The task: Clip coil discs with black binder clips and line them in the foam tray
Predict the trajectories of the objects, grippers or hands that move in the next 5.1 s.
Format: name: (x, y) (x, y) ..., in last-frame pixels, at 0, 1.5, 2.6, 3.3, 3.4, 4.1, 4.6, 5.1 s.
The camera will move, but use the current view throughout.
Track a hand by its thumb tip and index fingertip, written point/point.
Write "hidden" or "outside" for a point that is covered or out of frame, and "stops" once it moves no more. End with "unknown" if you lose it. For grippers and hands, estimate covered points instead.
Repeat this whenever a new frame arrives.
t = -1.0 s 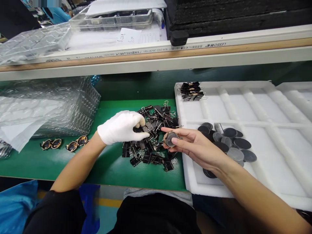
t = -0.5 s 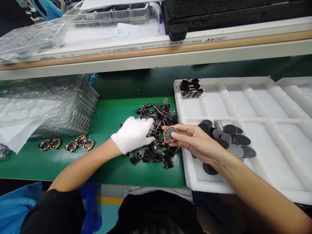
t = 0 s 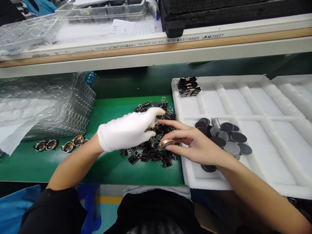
gold-rimmed case with dark disc: (166, 144) (182, 119) (189, 120) (176, 131) (177, 132) (183, 131) (189, 138) (186, 147)
black binder clip: (154, 124) (171, 126) (186, 131) (175, 141) (175, 141) (189, 138) (200, 135) (197, 143)
black binder clip: hidden hidden hidden (145, 106) (148, 110) (171, 123) (172, 139) (176, 151)
left hand: (152, 131)/(162, 114) (163, 136)/(148, 141) (136, 114)/(130, 118) (138, 108)/(134, 115) (141, 112)/(136, 119) (163, 134)/(147, 137) (159, 145)/(145, 148) (166, 155)/(149, 155)
right hand: (167, 147)/(161, 143) (179, 120)/(178, 117) (187, 115)/(184, 120) (171, 131)/(166, 127) (171, 132)/(165, 129) (175, 131)/(172, 128) (183, 142)/(182, 136) (183, 154)/(183, 152)

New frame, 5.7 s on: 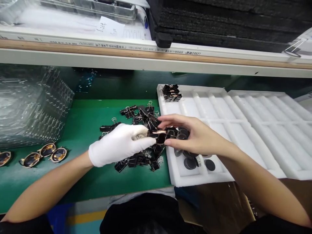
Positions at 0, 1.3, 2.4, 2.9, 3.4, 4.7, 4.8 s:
gold-rimmed case with dark disc: (160, 136) (176, 103) stops
black binder clip: (171, 133) (182, 103) stops
black binder clip: (152, 135) (170, 105) stops
gold-rimmed round case: hidden hidden (76, 150) (96, 135) (95, 143) (89, 131) (105, 130)
dark grey disc: hidden hidden hidden hidden hidden (158, 140) (149, 141)
left hand: (155, 139)/(141, 144) (138, 129)/(137, 120) (65, 158)/(61, 155) (95, 138)/(104, 129) (97, 138)/(92, 140) (84, 130)/(86, 125) (100, 128)/(102, 124)
right hand: (164, 144)/(157, 121) (181, 110)/(181, 109) unknown

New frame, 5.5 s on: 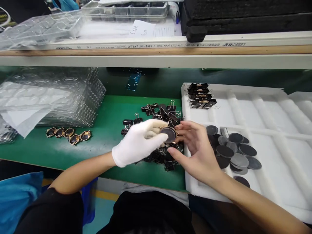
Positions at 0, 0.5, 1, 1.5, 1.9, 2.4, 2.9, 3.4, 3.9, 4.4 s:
gold-rimmed round case: (169, 136) (177, 132) (179, 129) (178, 130) (185, 127) (185, 130) (205, 117) (180, 129) (179, 134) (182, 133)
dark grey disc: (167, 135) (178, 133) (180, 131) (180, 132) (187, 128) (185, 132) (182, 132) (179, 132) (179, 136) (182, 136)
black binder clip: hidden hidden (174, 118) (168, 124) (173, 128) (175, 132) (205, 128) hidden hidden hidden
black binder clip: hidden hidden hidden hidden hidden hidden hidden (171, 123) (169, 130) (167, 130)
left hand: (169, 137)/(168, 127) (142, 115)/(133, 117) (165, 115)/(155, 131) (163, 133)/(147, 133) (165, 134)/(149, 138) (165, 135)/(153, 140) (153, 105)/(146, 108) (167, 120)/(157, 128) (162, 136)/(148, 135) (156, 130)/(143, 134)
right hand: (169, 145)/(172, 128) (176, 134)/(173, 130) (177, 133)/(175, 126) (179, 133)/(177, 125) (184, 130)/(182, 128) (182, 134)/(180, 130) (201, 112)/(196, 119) (178, 133)/(172, 125) (178, 137)/(172, 135) (181, 136)/(176, 137)

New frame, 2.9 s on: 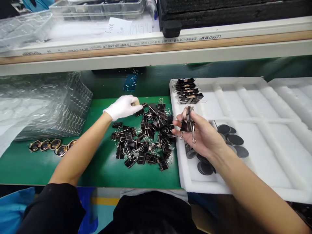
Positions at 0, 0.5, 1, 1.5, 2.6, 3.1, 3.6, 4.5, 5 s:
gold-rimmed round case: (188, 114) (164, 130) (160, 136) (165, 134) (168, 134) (167, 135) (203, 99) (189, 106) (189, 106)
dark grey disc: (170, 131) (167, 132) (167, 137) (170, 135) hidden (168, 138) (202, 101) hidden hidden
black binder clip: (188, 126) hidden hidden hidden hidden (180, 135) (207, 99) (198, 105) (198, 105)
black binder clip: hidden (156, 124) (156, 131) (155, 131) (159, 134) (159, 136) (194, 102) (183, 107) (183, 107)
left hand: (142, 106)/(135, 109) (153, 122)/(144, 131) (150, 137)/(136, 138) (143, 132)/(130, 138) (154, 127)/(152, 147) (160, 139)/(156, 140) (153, 133)/(155, 123) (84, 120)/(92, 123) (77, 153)/(69, 151)
right hand: (186, 109)/(183, 116) (165, 133)/(159, 126) (165, 137)/(160, 136) (168, 136)/(165, 137) (169, 138)/(166, 138) (168, 140)/(165, 130) (196, 103)/(197, 100) (200, 123)/(205, 123) unknown

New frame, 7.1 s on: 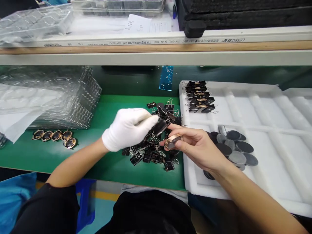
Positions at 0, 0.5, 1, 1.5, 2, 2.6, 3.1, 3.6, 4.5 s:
gold-rimmed round case: (173, 142) (173, 139) (184, 132) (184, 132) (183, 129) (167, 148) (179, 137) (191, 125) (189, 130)
dark grey disc: (175, 142) (174, 140) (184, 133) (184, 133) (184, 131) (181, 136) (178, 140) (192, 125) (189, 131)
black binder clip: (160, 127) (162, 132) (173, 134) (173, 135) (193, 122) (179, 142) (191, 135) (205, 117) (200, 126)
black binder clip: (137, 113) (137, 113) (137, 113) (137, 113) (136, 112) (150, 117) (172, 126) (174, 136) (179, 141)
left hand: (153, 115)/(143, 127) (163, 140)/(143, 138) (159, 137)/(145, 140) (159, 128)/(146, 136) (141, 114)/(131, 115) (161, 133)/(156, 132) (167, 136)/(151, 140) (166, 144)/(148, 145) (173, 146)/(160, 152)
right hand: (172, 143)/(169, 138) (170, 143)/(167, 138) (177, 134)/(178, 126) (178, 135)/(179, 125) (183, 130)/(183, 124) (167, 155)/(165, 145) (174, 143)/(177, 132) (192, 123)/(192, 117) (185, 135)/(188, 126)

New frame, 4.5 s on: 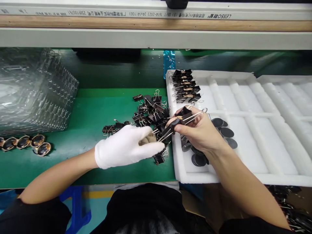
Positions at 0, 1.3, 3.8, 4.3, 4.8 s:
gold-rimmed round case: (175, 122) (198, 100) (190, 105) stops
dark grey disc: (176, 124) (197, 102) hidden hidden hidden
black binder clip: (186, 116) (204, 100) hidden (197, 106) (197, 106)
black binder clip: (166, 135) (189, 103) (182, 107) stops
gold-rimmed round case: hidden hidden (80, 147) (86, 143) (126, 132)
dark grey disc: hidden hidden hidden (158, 149) (144, 141)
left hand: (160, 141)/(147, 148) (150, 129)/(151, 120) (84, 155)/(74, 143) (91, 147)/(87, 138) (121, 125)/(122, 122)
right hand: (171, 128)/(175, 118) (190, 103)/(189, 101) unknown

